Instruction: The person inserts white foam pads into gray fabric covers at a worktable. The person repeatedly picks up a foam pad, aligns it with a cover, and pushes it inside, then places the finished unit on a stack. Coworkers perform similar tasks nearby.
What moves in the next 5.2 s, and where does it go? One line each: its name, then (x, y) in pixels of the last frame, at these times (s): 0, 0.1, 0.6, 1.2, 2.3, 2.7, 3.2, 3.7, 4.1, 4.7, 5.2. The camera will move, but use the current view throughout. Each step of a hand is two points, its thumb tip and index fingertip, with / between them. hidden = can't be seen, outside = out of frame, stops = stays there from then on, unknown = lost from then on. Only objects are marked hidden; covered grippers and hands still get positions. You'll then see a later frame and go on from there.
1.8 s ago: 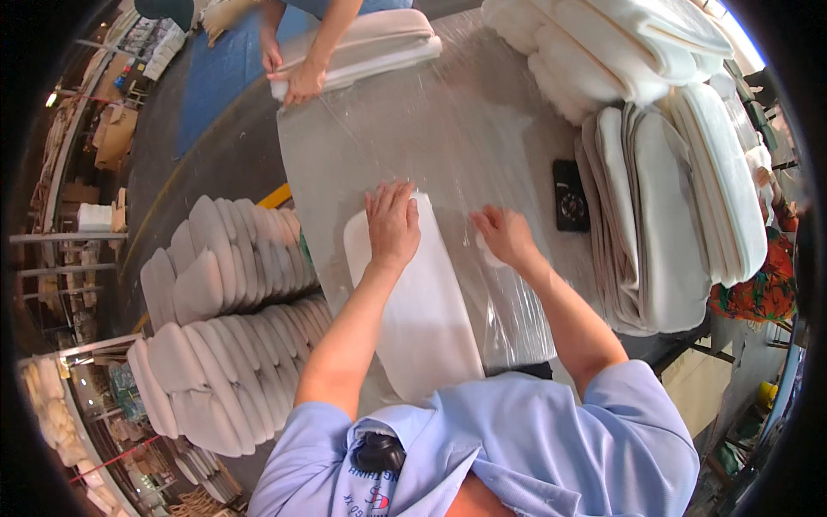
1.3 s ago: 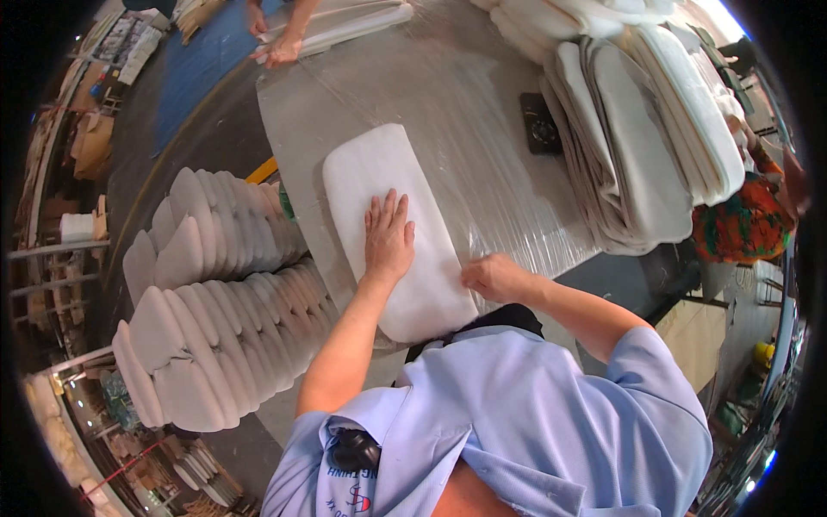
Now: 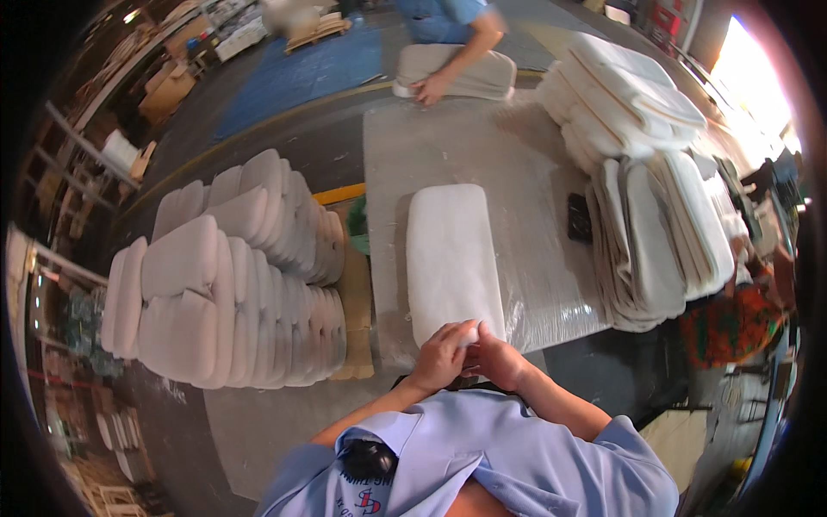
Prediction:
white foam pad: (454, 269) (454, 269) (454, 269) (454, 269) (454, 269) (451, 275) (447, 252) (484, 302) (488, 297) (489, 309) (489, 310)
small white fiber scrap: (470, 336) (437, 329) (348, 281) hidden hidden hidden hidden hidden hidden hidden hidden
gray fabric cover: (654, 239) (654, 239) (654, 239) (654, 239) (654, 239) (654, 239) (654, 239) (654, 239) (654, 239) (657, 242) (632, 242)
left hand: (460, 343)/(471, 318) (433, 335)/(439, 313) (352, 278)/(349, 264) (392, 214)/(397, 219) (331, 280)/(338, 283) (424, 351)/(431, 352) (358, 288)/(364, 291) (376, 280)/(382, 282) (465, 317)/(472, 276) (461, 325)/(466, 291) (465, 329)/(471, 295)
right hand: (477, 323)/(455, 336) (458, 328)/(454, 327) (440, 269)/(448, 237) (445, 282)/(457, 258) (438, 263)/(447, 235) (433, 192)/(438, 194) (524, 174)/(507, 198) (582, 285)/(562, 290) (576, 276)/(569, 280) (632, 226)/(632, 229) (595, 253)/(594, 251)

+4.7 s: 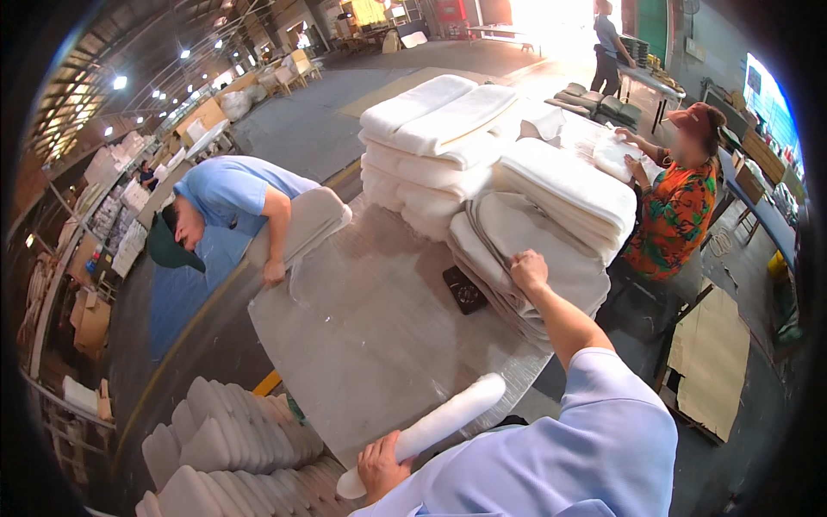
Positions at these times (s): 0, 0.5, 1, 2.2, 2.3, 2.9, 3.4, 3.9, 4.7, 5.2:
white foam pad: (429, 430) (429, 430) (457, 425) stops
gray fabric cover: (543, 249) (510, 287) (385, 415) (366, 426) (361, 429) (381, 411) (377, 405) (380, 422) (386, 412) (412, 425)
left hand: (414, 458)/(397, 434) (417, 462)/(403, 436) (384, 434)/(364, 408) (342, 451)/(329, 444) (332, 455)/(320, 450) (363, 444)/(359, 440) (365, 447)/(367, 433) (347, 452)/(373, 411) (345, 471)/(353, 426) (365, 451)/(381, 429)
right hand: (510, 257)/(513, 258) (485, 323)/(484, 321) (420, 389)/(415, 384) (383, 378)/(384, 369) (377, 381)/(379, 370) (382, 367)/(388, 359) (392, 356)/(398, 350) (394, 367)/(399, 357) (418, 363)/(419, 360) (457, 414)/(450, 398)

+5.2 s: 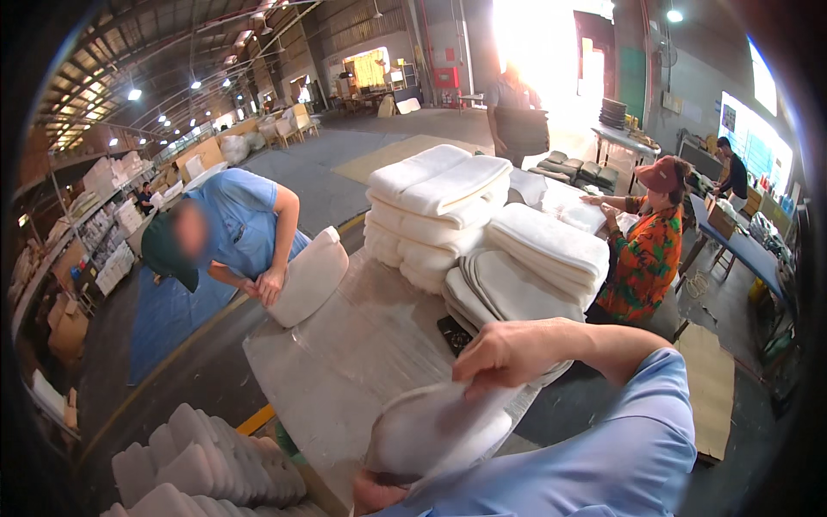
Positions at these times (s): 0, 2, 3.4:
white foam pad: (468, 452) hidden (490, 409)
gray fabric cover: (429, 427) (397, 482) (379, 442)
left hand: (377, 463)/(391, 443) (386, 508)/(384, 502) (369, 506)/(366, 499)
right hand: (475, 403)/(466, 392) (348, 512)/(348, 506) (420, 382)/(429, 376)

